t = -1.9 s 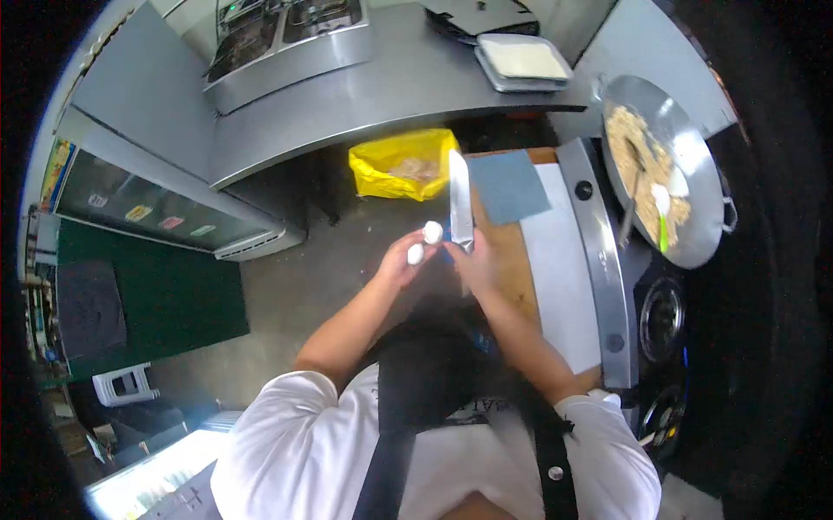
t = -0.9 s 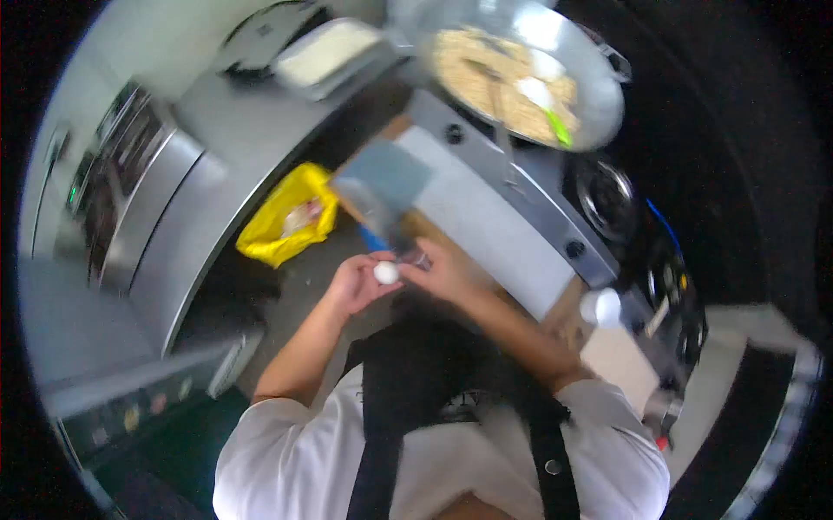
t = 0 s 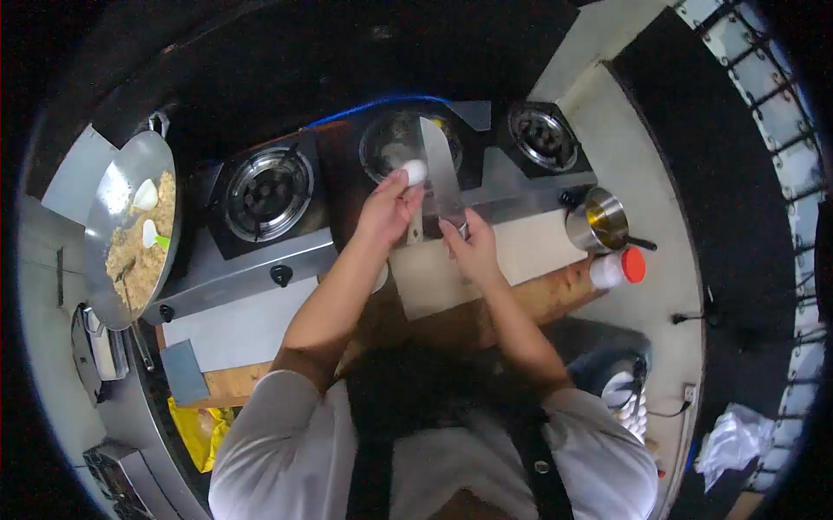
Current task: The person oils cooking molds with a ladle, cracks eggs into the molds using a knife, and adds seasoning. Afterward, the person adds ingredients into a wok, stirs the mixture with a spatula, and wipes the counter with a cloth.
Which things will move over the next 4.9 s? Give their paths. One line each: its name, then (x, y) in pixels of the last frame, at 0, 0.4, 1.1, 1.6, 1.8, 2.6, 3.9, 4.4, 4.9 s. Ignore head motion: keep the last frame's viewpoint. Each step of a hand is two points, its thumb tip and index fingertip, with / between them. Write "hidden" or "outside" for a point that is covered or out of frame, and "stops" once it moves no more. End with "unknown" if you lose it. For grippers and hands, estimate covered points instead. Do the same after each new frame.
large kitchen knife: (444, 182) (421, 109) (420, 86) (419, 82) (421, 81) (404, 84) (405, 108) (250, 328) (196, 475)
white egg: (414, 172) (400, 118) (401, 110) (402, 109) (407, 108) (400, 106) (381, 136) (241, 344) (210, 469)
left hand: (401, 170)/(410, 162) (396, 121)/(395, 113) (399, 111)/(395, 106) (399, 107)/(395, 105) (401, 105)/(399, 104) (402, 112)/(394, 105) (367, 140)/(379, 135) (239, 350)/(245, 335) (215, 470)/(212, 460)
right hand: (442, 221)/(445, 218) (435, 139)/(440, 138) (433, 115)/(436, 113) (421, 106)/(428, 103) (413, 104)/(423, 96) (404, 113)/(411, 94) (383, 142)/(394, 128) (276, 346)/(279, 333) (215, 461)/(216, 453)

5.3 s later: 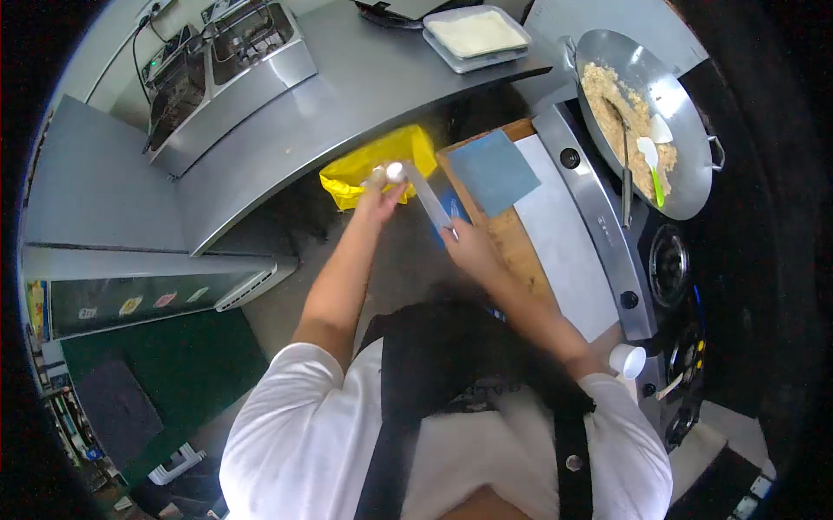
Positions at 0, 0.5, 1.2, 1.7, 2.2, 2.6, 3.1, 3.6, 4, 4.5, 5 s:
large kitchen knife: (431, 203) (486, 217) outside outside outside outside outside hidden hidden hidden hidden
white egg: (394, 172) (426, 168) hidden hidden hidden hidden hidden hidden hidden hidden hidden
white seasoning cup: (627, 360) (627, 360) (627, 360) (627, 360) (627, 360) (627, 360) (627, 360) (627, 360) (627, 360) (629, 360) (656, 366)
left hand: (384, 173)/(388, 167) (444, 208)/(449, 211) (521, 493)/(517, 496) outside outside outside (425, 519)/(425, 516) (511, 427)/(511, 428) (586, 393)/(587, 392) (627, 374)/(636, 363) (653, 379)/(661, 373)
right hand: (444, 227)/(452, 227) (486, 255)/(492, 253) outside outside outside outside outside (514, 459)/(518, 454) (598, 424)/(601, 419) (644, 406)/(645, 402) (667, 385)/(668, 381)

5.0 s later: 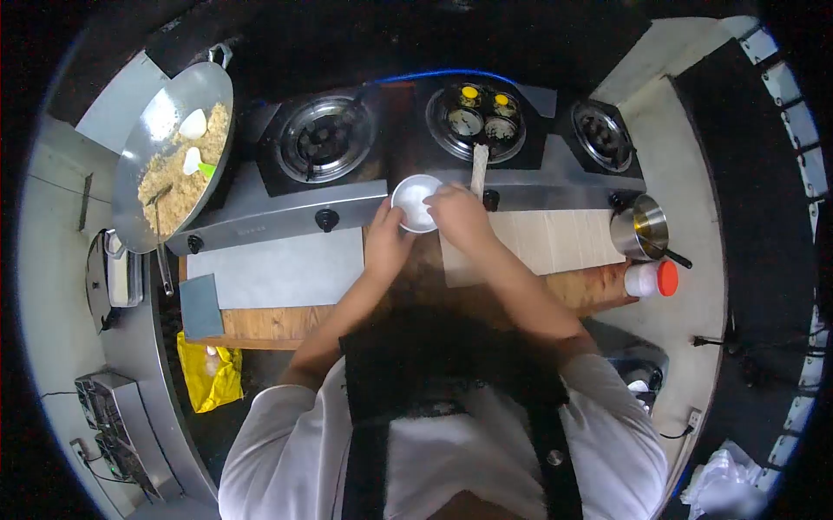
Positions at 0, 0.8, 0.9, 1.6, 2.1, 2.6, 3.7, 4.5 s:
white seasoning cup: (418, 204) (449, 183) (448, 174) (428, 138) (422, 138) (423, 132) (421, 141) (418, 147)
left hand: (413, 229)/(402, 218) (440, 203)/(436, 186) (446, 197)/(434, 182) (431, 158)/(410, 146) (427, 158)/(404, 148) (426, 155)/(405, 145) (423, 164)/(403, 152) (421, 170)/(400, 160)
right hand: (435, 206)/(432, 201) (449, 190)/(455, 187) (454, 174)/(456, 172) (476, 66)/(479, 64) (480, 65)/(483, 65) (481, 67)/(482, 66) (520, 80)/(522, 78) (479, 64)/(477, 66)

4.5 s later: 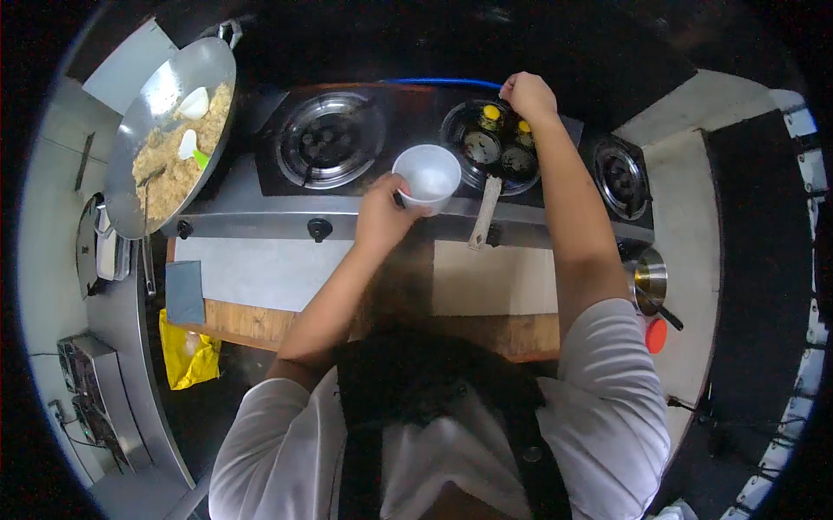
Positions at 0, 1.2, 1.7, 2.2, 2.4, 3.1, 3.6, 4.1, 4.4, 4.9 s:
white seasoning cup: (426, 178) (397, 261) (392, 267) stops
white rice paddle with green handle: (193, 148) (193, 148) (193, 148) (193, 148) (193, 148) (193, 148) (193, 148) (193, 149) (201, 121) (189, 104)
left hand: (425, 206)/(403, 192) (394, 292)/(379, 282) (367, 302)/(355, 280) (213, 303)/(212, 295) (173, 287)/(175, 283) (175, 228)/(179, 235) (183, 223)/(187, 234) (182, 225)/(187, 237) (175, 231)/(180, 243) (143, 237)/(155, 236)
right hand: (509, 89)/(507, 90) (403, 268)/(405, 266) (396, 278)/(398, 274) (290, 259)/(302, 254) (161, 211)/(167, 204) (133, 200)/(138, 195) (136, 200)/(142, 193) (179, 162)/(185, 153) (187, 144)/(195, 137) (177, 119)/(183, 110)

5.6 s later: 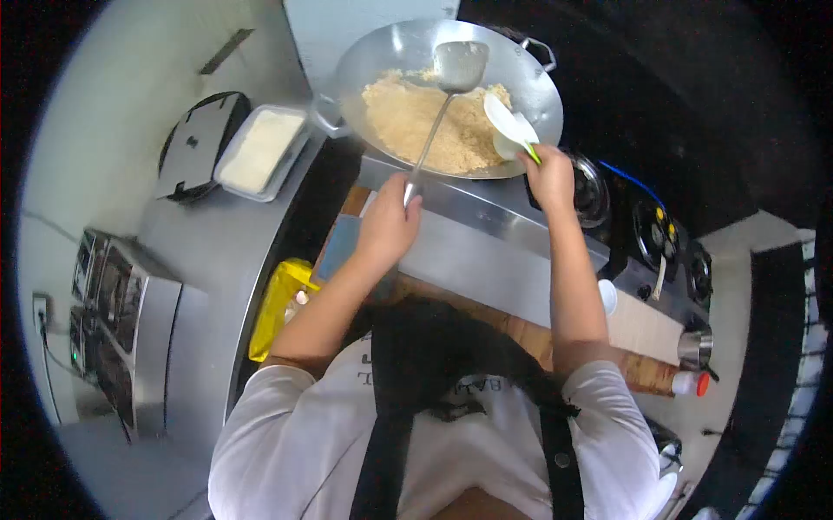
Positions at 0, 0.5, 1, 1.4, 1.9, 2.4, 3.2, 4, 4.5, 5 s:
white rice paddle with green handle: (513, 129) (506, 151) (323, 142) (249, 146) (245, 149) (352, 98) (455, 153) (436, 116) (516, 125) (525, 100)
long metal wok spatula: (433, 127) (350, 142) (232, 152) (239, 165) (239, 168) (231, 170) stops
small white bowl: (512, 140) (507, 157) (315, 116) (262, 130) stops
blue-grey cloth: (340, 247) (340, 247) (340, 247) (340, 247) (340, 247) (340, 247) (322, 134) (335, 123) stops
left hand: (419, 191)/(410, 185) (345, 215)/(329, 202) (228, 194)/(220, 193) (230, 194)/(222, 186) (229, 194)/(218, 180) (319, 235)/(321, 223) (296, 109)/(308, 106) (321, 98)/(317, 101) (320, 102)/(332, 102) (320, 94)/(332, 94)
right hand: (526, 150)/(529, 146) (513, 177)/(517, 169) (310, 155)/(307, 139) (256, 143)/(255, 143) (255, 144)/(254, 144) (312, 123)/(330, 118) (472, 149)/(464, 145) (447, 99)/(452, 102) (521, 111)/(531, 114) (528, 91)/(543, 97)

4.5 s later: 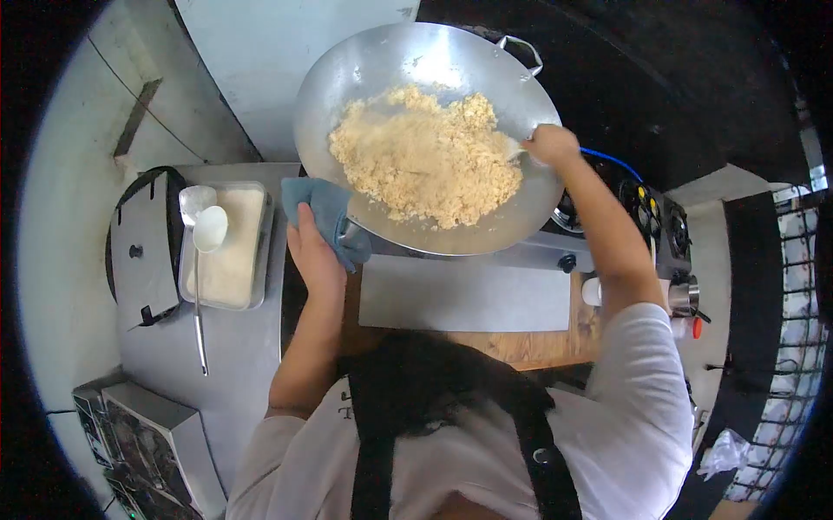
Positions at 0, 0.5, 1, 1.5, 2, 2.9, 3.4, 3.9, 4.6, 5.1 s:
white rice paddle with green handle: (513, 148) (526, 122) (468, 122) (434, 108) (426, 191) (445, 227) (508, 248) (483, 247) (224, 272) (218, 304)
blue-grey cloth: (325, 218) (320, 218) (315, 216) (315, 219) (328, 211) (324, 212) (346, 304) (355, 311) (276, 363) (339, 297)
left hand: (300, 202)/(311, 191) (297, 192)/(310, 182) (293, 186)/(307, 178) (291, 188)/(304, 180) (299, 195)/(313, 186) (301, 202)/(299, 208) (343, 302)/(362, 289) (361, 355)/(361, 326) (220, 387)/(234, 370) (298, 325)/(322, 310)
right hand: (527, 141)/(535, 140) (539, 123)/(554, 126) (490, 120)/(501, 122) (455, 107)/(465, 107) (461, 192)/(467, 190) (478, 237)/(480, 232) (532, 273)/(536, 261) (504, 280)/(508, 266) (242, 272)/(260, 259) (325, 365)/(313, 335)

